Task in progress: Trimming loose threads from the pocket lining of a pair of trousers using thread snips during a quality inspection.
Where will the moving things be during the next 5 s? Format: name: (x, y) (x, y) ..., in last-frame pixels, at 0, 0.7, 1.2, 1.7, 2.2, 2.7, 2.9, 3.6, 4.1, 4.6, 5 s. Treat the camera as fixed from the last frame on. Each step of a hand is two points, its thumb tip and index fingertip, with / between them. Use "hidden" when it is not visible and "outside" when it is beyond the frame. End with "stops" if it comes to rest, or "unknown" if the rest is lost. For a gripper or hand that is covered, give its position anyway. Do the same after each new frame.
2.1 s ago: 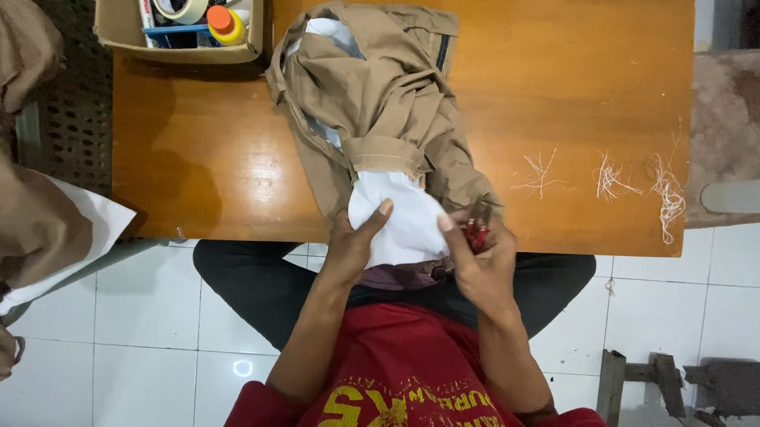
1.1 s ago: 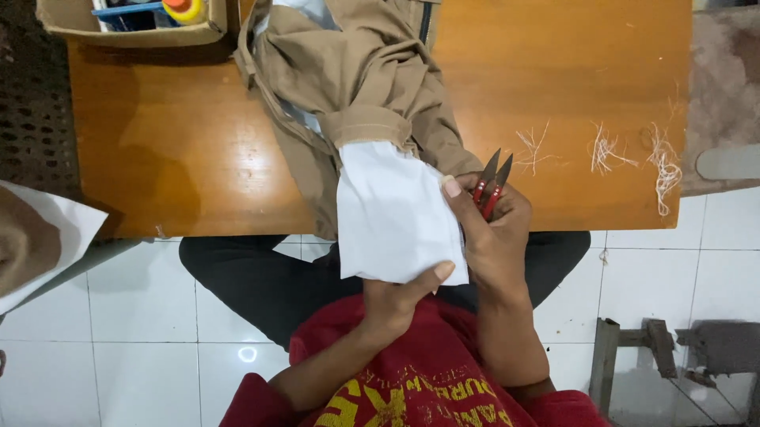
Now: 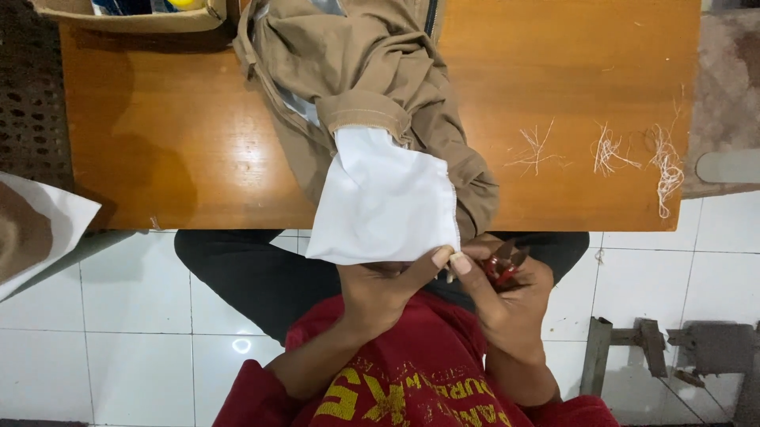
red-handled thread snips: (503, 266) (471, 269) stops
left hand: (442, 254)/(379, 187) (441, 256)/(383, 190) (447, 258)/(409, 208) (449, 257)/(420, 219) (455, 260)/(417, 207) (454, 258)/(408, 204) (455, 259)/(420, 212) (456, 260)/(404, 203) (456, 260)/(410, 204) stops
right hand: (458, 256)/(453, 258) (480, 279)/(471, 238) (474, 276)/(456, 245) (474, 272)/(443, 284) (477, 273)/(453, 299) (478, 277)/(448, 268) (478, 278)/(448, 292) (477, 273)/(450, 294) (479, 274)/(456, 306) (478, 268)/(460, 306) (479, 272)/(467, 316)

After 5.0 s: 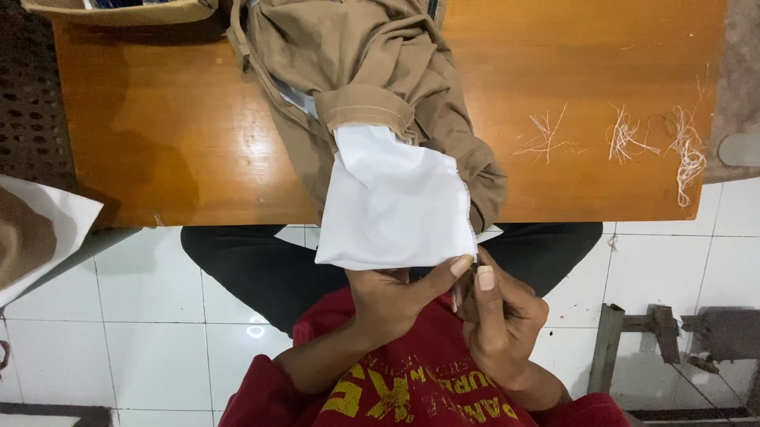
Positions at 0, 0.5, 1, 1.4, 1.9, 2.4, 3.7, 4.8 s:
right hand: (483, 274)/(470, 318) (482, 268)/(449, 280) (486, 269)/(463, 307) (483, 264)/(459, 306) (485, 264)/(464, 306) stops

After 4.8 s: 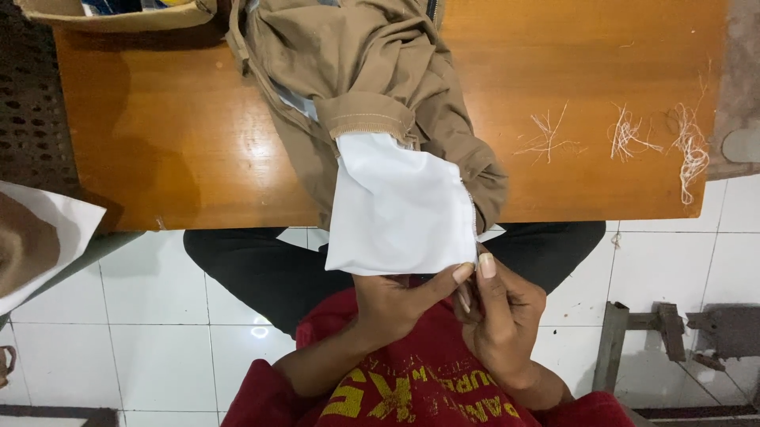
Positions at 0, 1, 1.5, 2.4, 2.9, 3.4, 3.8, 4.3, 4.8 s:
left hand: (460, 267)/(420, 207) (459, 270)/(427, 218) (443, 275)/(412, 205) (451, 243)/(411, 195) (457, 244)/(406, 190) (458, 248)/(410, 198) (459, 246)/(411, 196) (457, 246)/(411, 195) (458, 246)/(403, 192)
right hand: (483, 261)/(466, 310) (486, 260)/(473, 311) (454, 250)/(455, 260) (478, 269)/(461, 234) (475, 267)/(440, 289) (475, 264)/(443, 289) (475, 264)/(451, 300) (475, 266)/(451, 303) (474, 265)/(456, 304)

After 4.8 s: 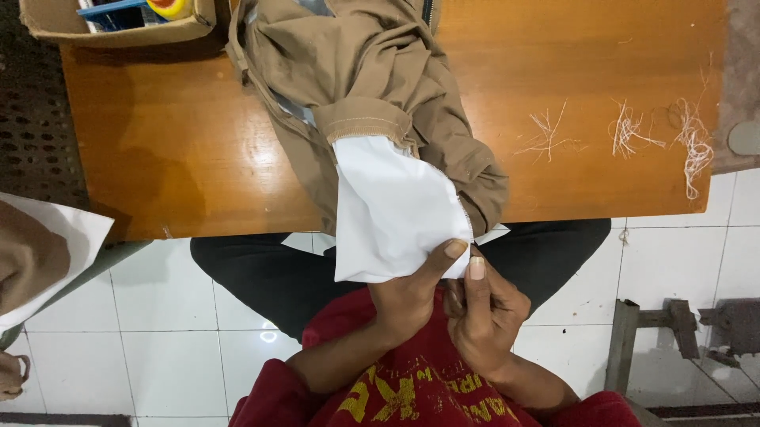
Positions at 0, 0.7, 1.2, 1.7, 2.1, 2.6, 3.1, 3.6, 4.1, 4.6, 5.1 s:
red-handled thread snips: (469, 263) (470, 263) (469, 263) (471, 260) (472, 258) (473, 255) stops
right hand: (476, 265)/(459, 305) (477, 268)/(464, 310) (477, 268)/(445, 285) (477, 268)/(456, 304) (478, 269)/(460, 307) (477, 264)/(460, 304) (477, 262)/(460, 302) (479, 262)/(459, 298) (478, 259)/(462, 302) stops

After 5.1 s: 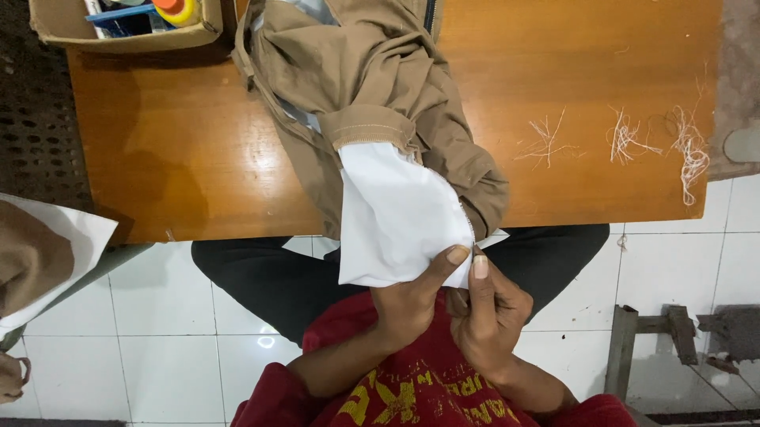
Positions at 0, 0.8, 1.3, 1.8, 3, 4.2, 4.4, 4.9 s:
red-handled thread snips: (477, 254) (475, 256) (477, 252) (477, 251) (499, 248) (461, 253) stops
left hand: (460, 253)/(402, 199) (460, 254)/(409, 200) (463, 255)/(408, 199) (460, 254)/(409, 200) (456, 247)/(439, 208) (444, 244)/(403, 196) (445, 245)/(449, 239) (450, 253)/(446, 236)
right hand: (480, 264)/(466, 309) (482, 264)/(475, 310) (480, 260)/(471, 312) (480, 262)/(454, 295) (474, 245)/(468, 235) (476, 259)/(456, 224) (471, 261)/(452, 232) (468, 258)/(449, 294)

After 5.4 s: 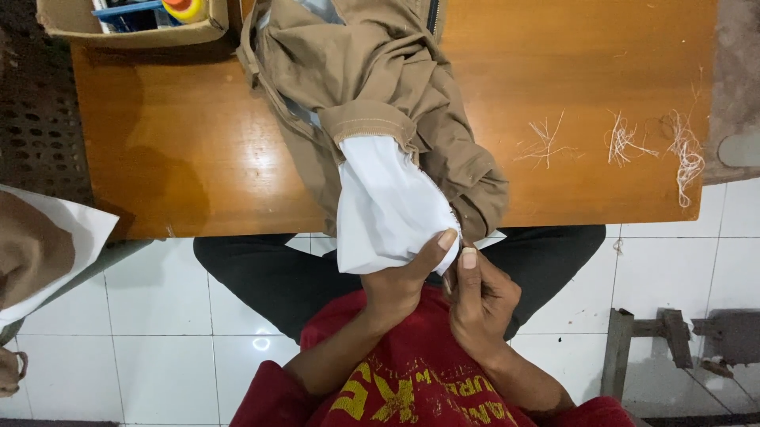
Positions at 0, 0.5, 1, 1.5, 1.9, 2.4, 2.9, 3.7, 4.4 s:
left hand: (451, 244)/(397, 195) (451, 241)/(390, 190) (449, 243)/(394, 195) (447, 245)/(449, 239) (452, 243)/(394, 191) (449, 242)/(393, 189) (450, 242)/(391, 188) (447, 241)/(388, 188) (446, 242)/(399, 192)
right hand: (467, 255)/(451, 293) (469, 251)/(456, 294) (467, 249)/(459, 294) (469, 251)/(465, 296) (474, 251)/(470, 295) (466, 249)/(464, 290) (467, 246)/(465, 291) (466, 247)/(462, 288) (464, 246)/(470, 290)

